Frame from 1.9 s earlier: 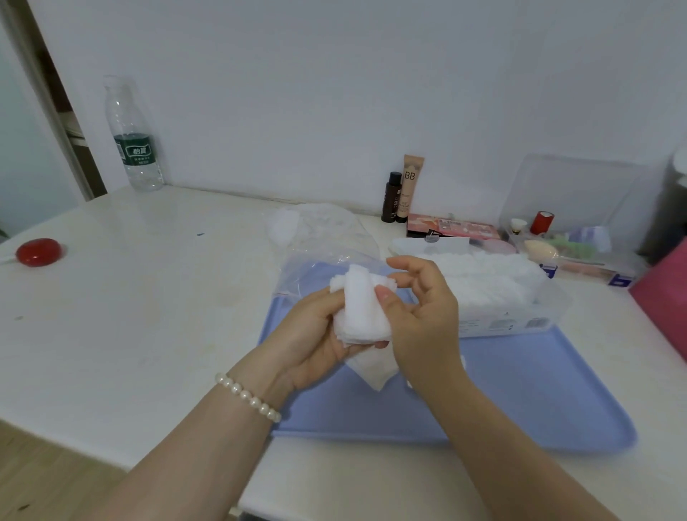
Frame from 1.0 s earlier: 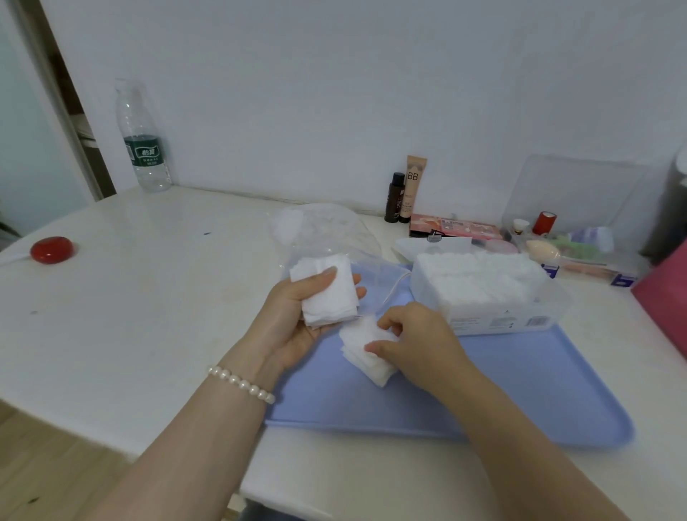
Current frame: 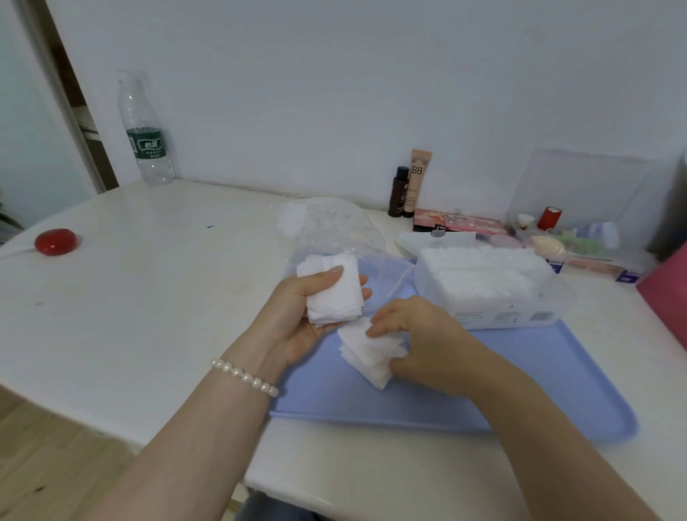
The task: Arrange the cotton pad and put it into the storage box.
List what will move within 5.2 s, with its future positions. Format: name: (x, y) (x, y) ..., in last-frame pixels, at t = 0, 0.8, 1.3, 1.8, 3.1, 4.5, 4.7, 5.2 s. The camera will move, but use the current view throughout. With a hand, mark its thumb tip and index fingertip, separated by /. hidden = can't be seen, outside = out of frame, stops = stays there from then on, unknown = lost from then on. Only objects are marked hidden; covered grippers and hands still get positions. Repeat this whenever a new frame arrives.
thick stack of white cotton pads: (332, 290) (353, 301) (346, 277) (370, 301) (359, 292) (350, 288) (375, 306) (413, 308)
small bunch of white cotton pads: (369, 344) (407, 292) (371, 303) (387, 300) (400, 271) hidden hidden hidden
white cotton pad: (376, 373) (376, 373) (376, 373) (376, 373) (376, 373) (421, 323) (416, 303) hidden
left hand: (344, 274)/(356, 269) (368, 289)/(375, 278) (357, 267)/(385, 277) (373, 269)/(406, 278) (379, 272)/(392, 272) (357, 270)/(369, 266) (407, 312)/(414, 291) (414, 333)/(455, 298)
right hand: (390, 354)/(363, 328) (404, 272)/(402, 272) (375, 284)/(384, 274) (378, 278)/(396, 281) (411, 261)/(422, 284) (389, 306)/(402, 275) (419, 257)/(427, 236) (428, 260)/(423, 233)

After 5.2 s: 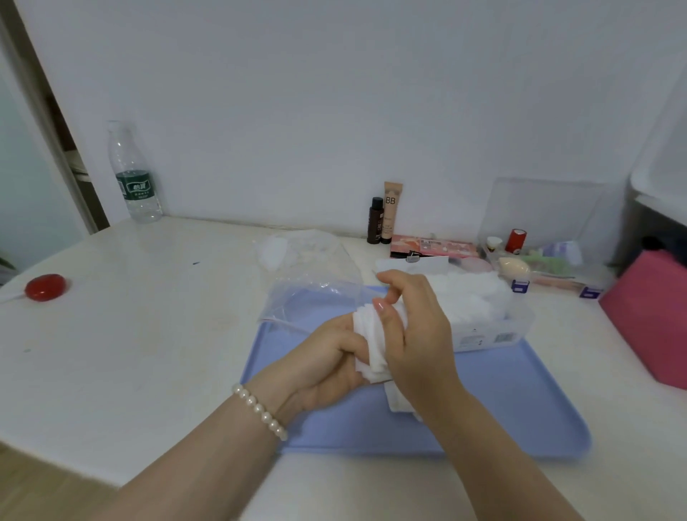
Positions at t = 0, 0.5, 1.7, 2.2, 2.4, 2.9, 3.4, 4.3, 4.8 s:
thick stack of white cotton pads: (375, 341) (419, 303) (504, 283) hidden hidden hidden hidden hidden hidden
clear lidded cotton pad storage box: (467, 310) (467, 310) (449, 303) (450, 302) (450, 301) (452, 302) (464, 303) (462, 311) (470, 305)
left hand: (376, 365)/(413, 329) (462, 328)/(465, 288) (494, 319)/(491, 305) (494, 325)/(493, 309) (491, 329)/(493, 311) (494, 333)/(496, 311) (473, 285)/(465, 292) (395, 305)/(412, 304) (422, 310)/(407, 316)
right hand: (386, 296)/(379, 272) (413, 247)/(424, 242) (504, 294)/(515, 273) (500, 295)/(499, 282) (498, 297)/(492, 294) (499, 304)/(507, 287) (480, 301)/(498, 291) (520, 297)/(524, 313) (403, 390)/(423, 365)

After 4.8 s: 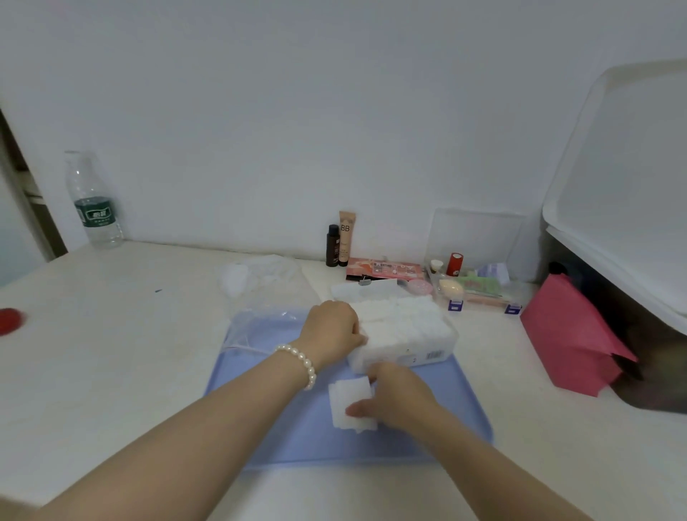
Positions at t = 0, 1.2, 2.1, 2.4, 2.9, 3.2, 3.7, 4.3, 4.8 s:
loose pile of white cotton pads: (352, 404) (354, 306) (349, 310) (351, 311) (357, 314) (358, 317) (359, 323) (348, 318) (350, 315)
clear lidded cotton pad storage box: (399, 331) (388, 315) stops
left hand: (364, 334)/(350, 341) (343, 308)/(340, 296) (345, 312)/(347, 300) (345, 306)/(350, 303) (341, 308)/(361, 308) (340, 309)/(360, 310) (347, 310)/(365, 316) (337, 310)/(352, 306) (338, 309)/(353, 304)
right hand: (346, 406)/(366, 383) (368, 297)/(362, 299) (363, 308)/(361, 300) (367, 310)/(376, 292) (370, 290)/(363, 313) (358, 314)/(364, 326) (355, 317)/(360, 329) (362, 322)/(362, 312) (360, 318)/(372, 323)

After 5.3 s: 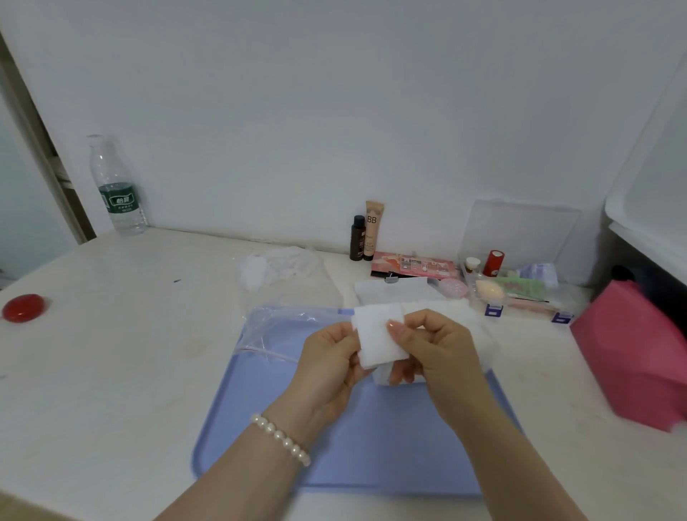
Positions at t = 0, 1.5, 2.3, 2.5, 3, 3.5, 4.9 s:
loose pile of white cotton pads: (381, 334) (389, 326) (363, 357) (378, 373) (377, 385) (378, 386) (380, 320)
left hand: (370, 335)/(382, 332) (382, 327)/(391, 324) (369, 350)/(366, 345) (381, 376)/(379, 374) (367, 376)/(378, 367) (363, 389)/(373, 389) (385, 324)/(365, 291)
right hand: (387, 326)/(400, 336) (392, 329)/(392, 331) (446, 299)/(456, 300) (402, 326)/(420, 328) (374, 343)/(387, 335) (391, 331)/(369, 346) (380, 339)/(377, 318)

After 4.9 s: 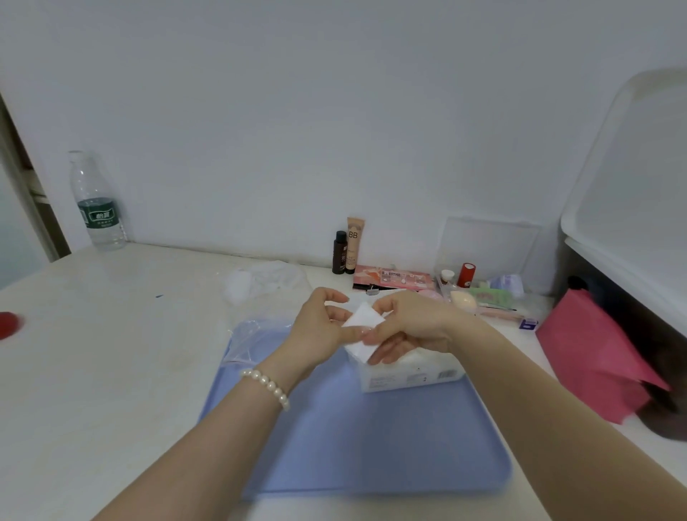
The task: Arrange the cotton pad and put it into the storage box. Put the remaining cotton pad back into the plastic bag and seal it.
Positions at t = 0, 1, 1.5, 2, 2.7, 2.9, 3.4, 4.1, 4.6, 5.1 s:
clear lidded cotton pad storage box: (411, 358) (404, 351) (402, 352) (400, 352) (405, 350) (406, 349) (388, 355) stops
left hand: (368, 333)/(348, 302) (440, 406)/(409, 357) unknown
right hand: (363, 346)/(360, 327) (375, 330)/(398, 319) unknown

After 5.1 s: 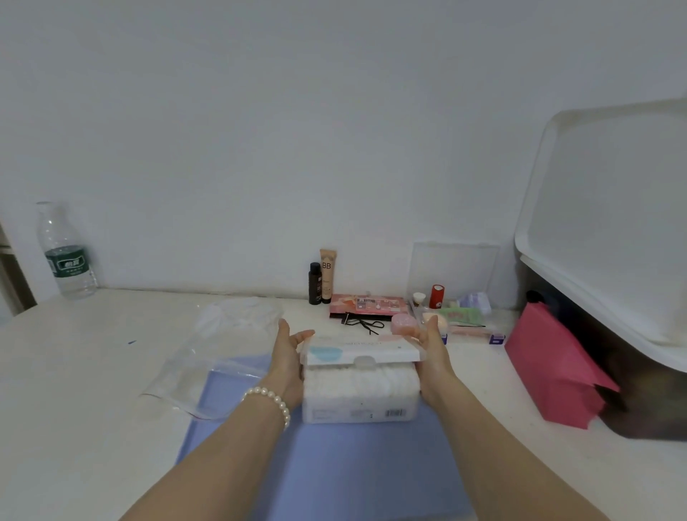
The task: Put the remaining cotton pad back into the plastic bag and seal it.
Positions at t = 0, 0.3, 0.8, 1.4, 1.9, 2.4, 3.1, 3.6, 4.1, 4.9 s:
clear zip plastic bag with cotton pads: (218, 352) (218, 352) (218, 352) (218, 352) (218, 352) (173, 359) (225, 317) (239, 372) (241, 394) (232, 375)
left hand: (287, 316)/(317, 335) (317, 363)/(321, 372) (328, 379)/(320, 390) (313, 404)/(316, 358) (213, 397)/(228, 359) (164, 399)/(157, 356) (230, 381)/(233, 354) (228, 408)/(204, 404) (235, 409)/(220, 399) (226, 422)/(227, 405)
right hand: (429, 315)/(395, 333) (402, 351)/(396, 354) (380, 376)/(387, 363) (366, 403)/(369, 399) (305, 420)/(313, 389) (262, 383)/(263, 379) (300, 169)/(298, 183) (327, 223)/(340, 235) (258, 272)/(294, 262) (238, 200)/(264, 197)

